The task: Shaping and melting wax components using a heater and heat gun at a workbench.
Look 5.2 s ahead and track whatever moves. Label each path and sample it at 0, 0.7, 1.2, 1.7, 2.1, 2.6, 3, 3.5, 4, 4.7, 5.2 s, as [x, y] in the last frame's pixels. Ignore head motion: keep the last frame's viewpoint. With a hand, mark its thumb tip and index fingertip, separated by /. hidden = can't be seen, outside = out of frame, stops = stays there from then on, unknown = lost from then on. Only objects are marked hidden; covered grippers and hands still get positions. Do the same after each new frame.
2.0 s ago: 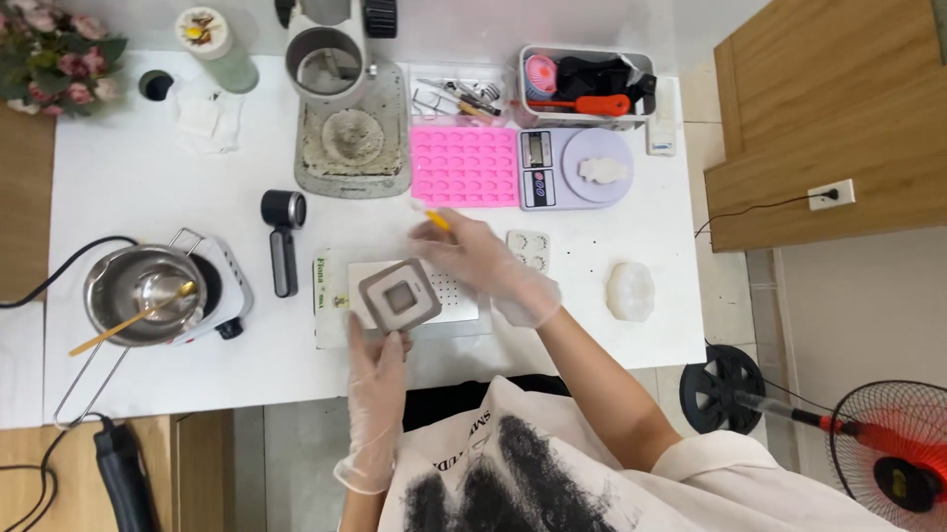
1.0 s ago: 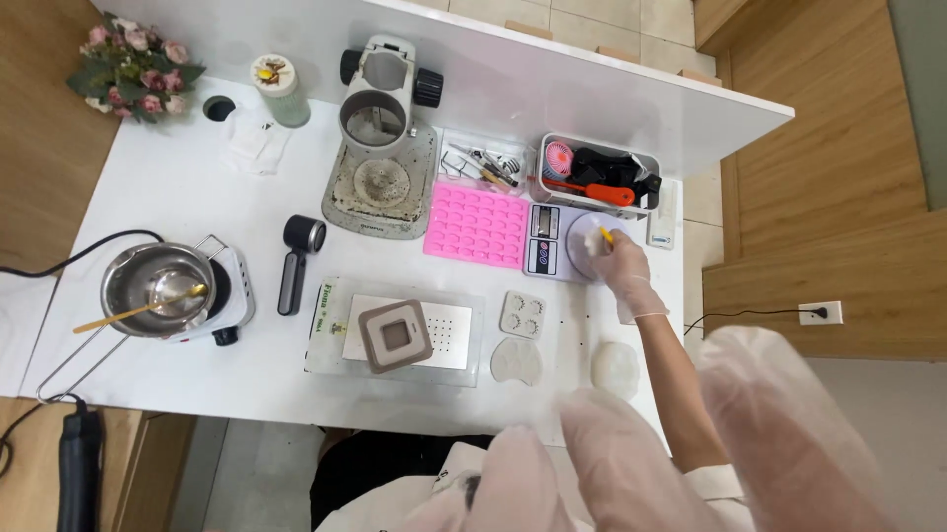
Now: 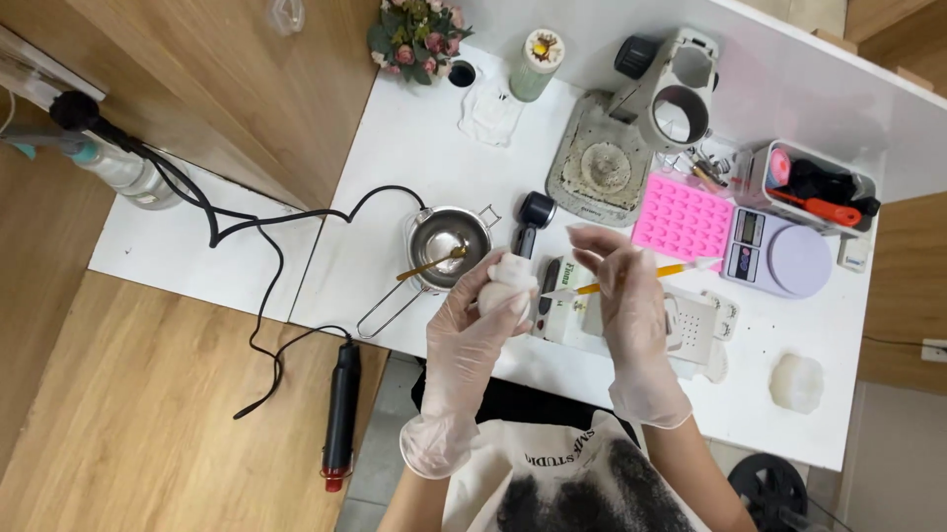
yellow sculpting tool with white tips: [633, 279] [562, 316] [546, 305] [535, 286] [517, 292] [531, 282] [535, 275] [536, 313] [530, 340] [528, 330] [524, 331]
white wax figurine: [506, 287] [452, 278] [461, 275] [454, 271] [452, 272] [449, 271] [450, 271] [454, 277] [456, 285] stops
left hand: [521, 300]/[504, 256] [477, 296]/[471, 256] [477, 284]/[474, 265] [473, 285]/[459, 259] [473, 283]/[461, 262] [464, 281]/[452, 262] [463, 281]/[450, 261] [442, 278]/[451, 266] [446, 282]/[461, 269] [450, 281]/[464, 270] [446, 286]/[458, 276]
right hand: [640, 262]/[587, 262] [530, 304]/[540, 301] [513, 291]/[519, 290] [502, 280]/[510, 279] [484, 283]/[490, 274] [498, 275]/[506, 274] [503, 267]/[510, 269] [502, 296]/[518, 291] [494, 316]/[501, 309] [493, 308]/[510, 308] [486, 307]/[502, 306]

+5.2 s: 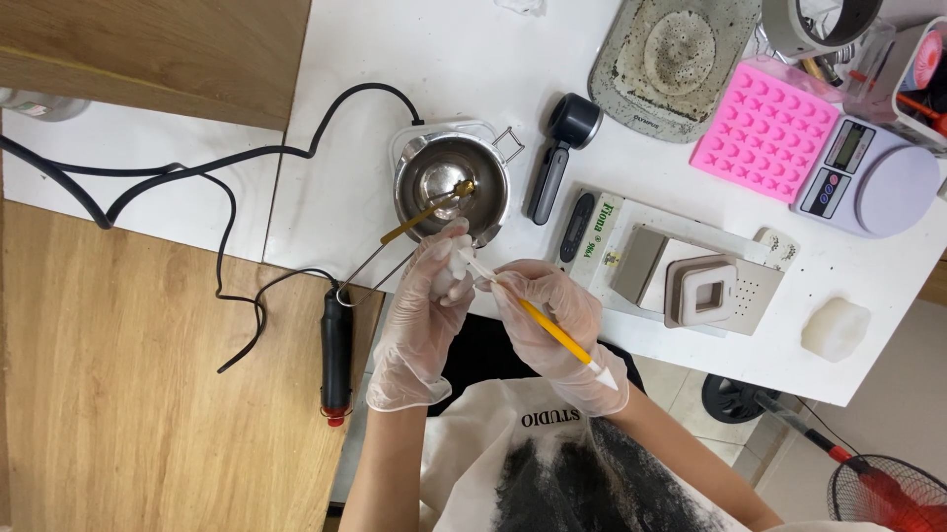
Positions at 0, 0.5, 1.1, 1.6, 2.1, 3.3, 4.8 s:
yellow sculpting tool with white tips: [542, 321] [537, 315] [534, 314] [543, 323] [535, 314] [530, 303] [524, 315]
left hand: [443, 250]/[460, 229] [442, 250]/[456, 230] [442, 249]/[454, 228] [445, 256]/[460, 232] [439, 248]/[454, 226] [438, 245]/[453, 223] [434, 222]/[464, 211]
right hand: [495, 283]/[515, 285] [491, 282]/[513, 282] [490, 279]/[511, 280] [500, 288]/[518, 289] [487, 279]/[505, 275] [483, 274]/[504, 267] [482, 275]/[499, 270]

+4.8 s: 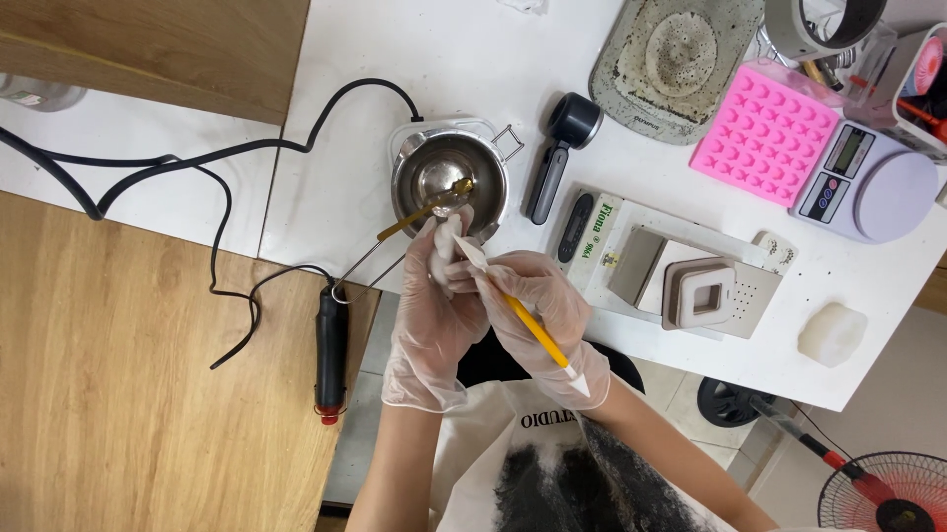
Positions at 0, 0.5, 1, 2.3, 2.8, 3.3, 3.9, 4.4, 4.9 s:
yellow sculpting tool with white tips: [524, 318] [530, 310] [547, 289] [536, 302] [532, 293] [525, 286] [529, 287] [547, 273] [565, 258]
left hand: [433, 223]/[464, 212] [435, 225]/[474, 212] [437, 233]/[457, 217] [435, 244]/[453, 223] [434, 239]/[452, 219] [432, 236]/[447, 218] [433, 235]/[448, 217] [432, 226]/[454, 205] [462, 230]/[460, 203]
right hand: [481, 277]/[499, 272] [484, 271]/[501, 265] [501, 265]/[517, 262] [488, 270]/[509, 268] [484, 263]/[504, 259] [480, 257]/[501, 252] [482, 257]/[500, 251] [504, 248]/[519, 248] [522, 239]/[531, 243]

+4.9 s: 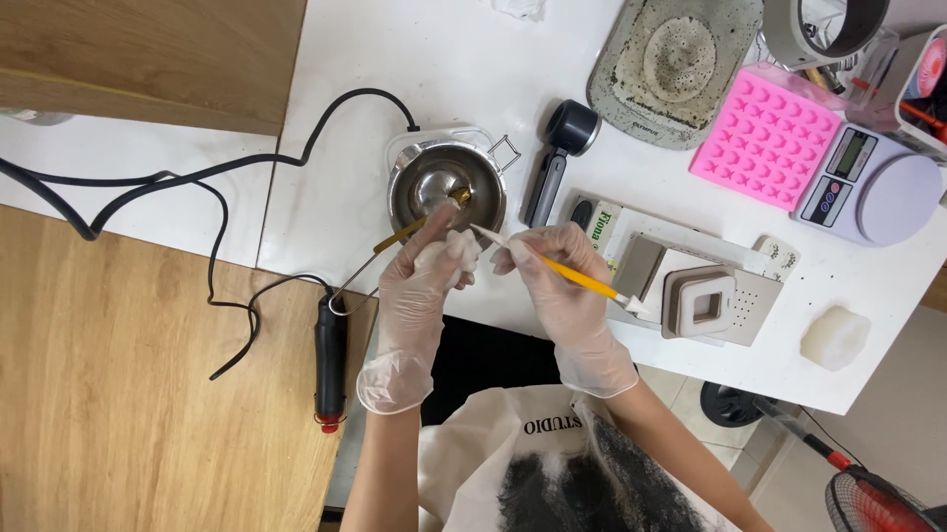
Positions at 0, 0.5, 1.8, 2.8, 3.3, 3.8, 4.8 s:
yellow sculpting tool with white tips: [559, 269] [549, 260] [534, 286] [546, 301] [541, 286] [539, 257] [752, 255]
white wax figurine: [448, 254] [446, 255] [451, 261] [435, 261] [433, 262] [442, 252] [492, 260]
left hand: [457, 242]/[455, 213] [458, 240]/[451, 210] [436, 233]/[487, 225] [460, 248]/[426, 198] [457, 248]/[423, 202] [441, 235]/[429, 205] [465, 231]/[452, 190]
right hand: [517, 250]/[526, 254] [512, 245]/[519, 251] [490, 256]/[506, 259] [506, 272]/[517, 271] [504, 259]/[512, 260] [506, 234]/[513, 243] [815, 252]/[779, 261]

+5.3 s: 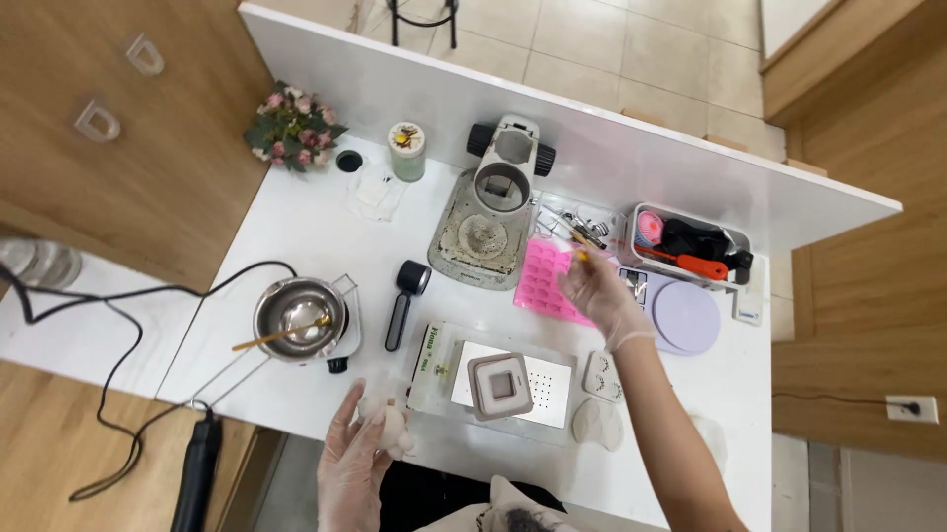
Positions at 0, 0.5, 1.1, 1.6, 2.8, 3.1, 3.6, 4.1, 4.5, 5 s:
yellow sculpting tool with white tips: [582, 256] [591, 222] [578, 233] stops
white wax figurine: [388, 426] [402, 462] [486, 423] [491, 404] [464, 378] stops
steel melting pot with wire handle: [300, 319] [300, 319] [300, 319] [300, 319] [283, 327] [302, 333] stops
long gold spoon: [281, 334] [281, 334] [281, 334] [281, 334] [270, 332] [272, 320] [297, 325] [278, 327] [270, 320] [273, 317]
left hand: [376, 416]/[357, 391] [386, 456]/[367, 437] [480, 418]/[463, 394] [428, 432]/[414, 400] [251, 390]/[276, 393] [267, 390]/[280, 398] stops
right hand: [589, 250]/[578, 255] [599, 206]/[580, 213] [490, 455]/[491, 396] [504, 430]/[491, 382] [306, 331]/[311, 323] [316, 312]/[322, 312] [348, 319]/[350, 322] [331, 325]/[335, 325] [324, 319]/[326, 319] [323, 316]/[326, 317]

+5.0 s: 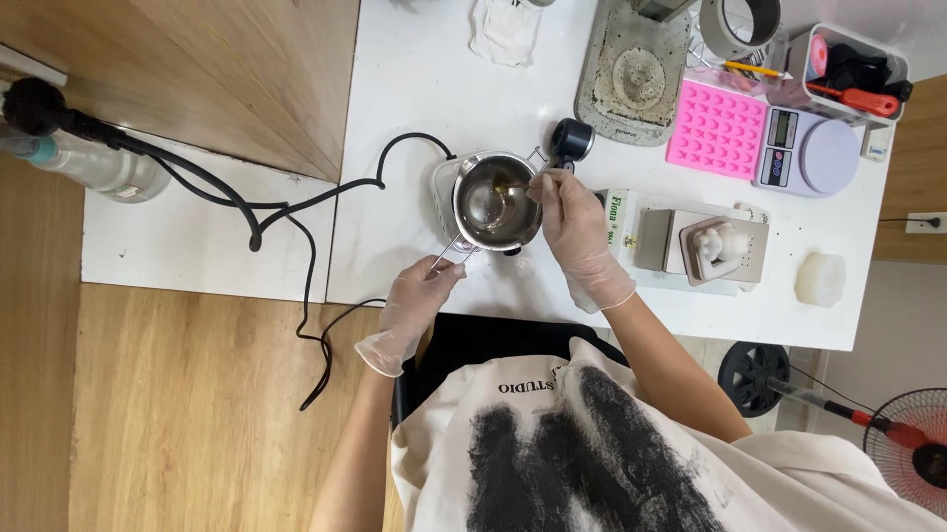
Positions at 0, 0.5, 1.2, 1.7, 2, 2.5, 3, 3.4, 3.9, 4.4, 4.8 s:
long gold spoon: [530, 186] [527, 189] [526, 194] [528, 187] [530, 201] [534, 194] [534, 185] [507, 179] [505, 183] [516, 208] [516, 208]
black heat gun with red nozzle: [403, 383] [403, 383] [403, 383] [403, 383] [403, 383] [403, 383] [403, 383] [403, 383] [403, 383] [390, 387] [343, 511]
left hand: [461, 270]/[458, 272] [461, 270]/[460, 270] [462, 270]/[461, 270] [462, 270]/[460, 271] [462, 270]/[460, 271] [462, 269]/[460, 273] [462, 270]/[462, 271] [468, 276]/[468, 285] [378, 321]/[360, 322] [399, 355]/[377, 362] [296, 449]/[306, 401]
right hand: [545, 181]/[541, 182] [547, 181]/[544, 182] [542, 178]/[539, 180] [542, 180]/[539, 183] [542, 181]/[540, 187] [546, 179]/[541, 189] [552, 167]/[543, 172] [545, 154]/[539, 152] [557, 147]/[556, 137] [572, 217]/[556, 202] [524, 346]/[504, 330]

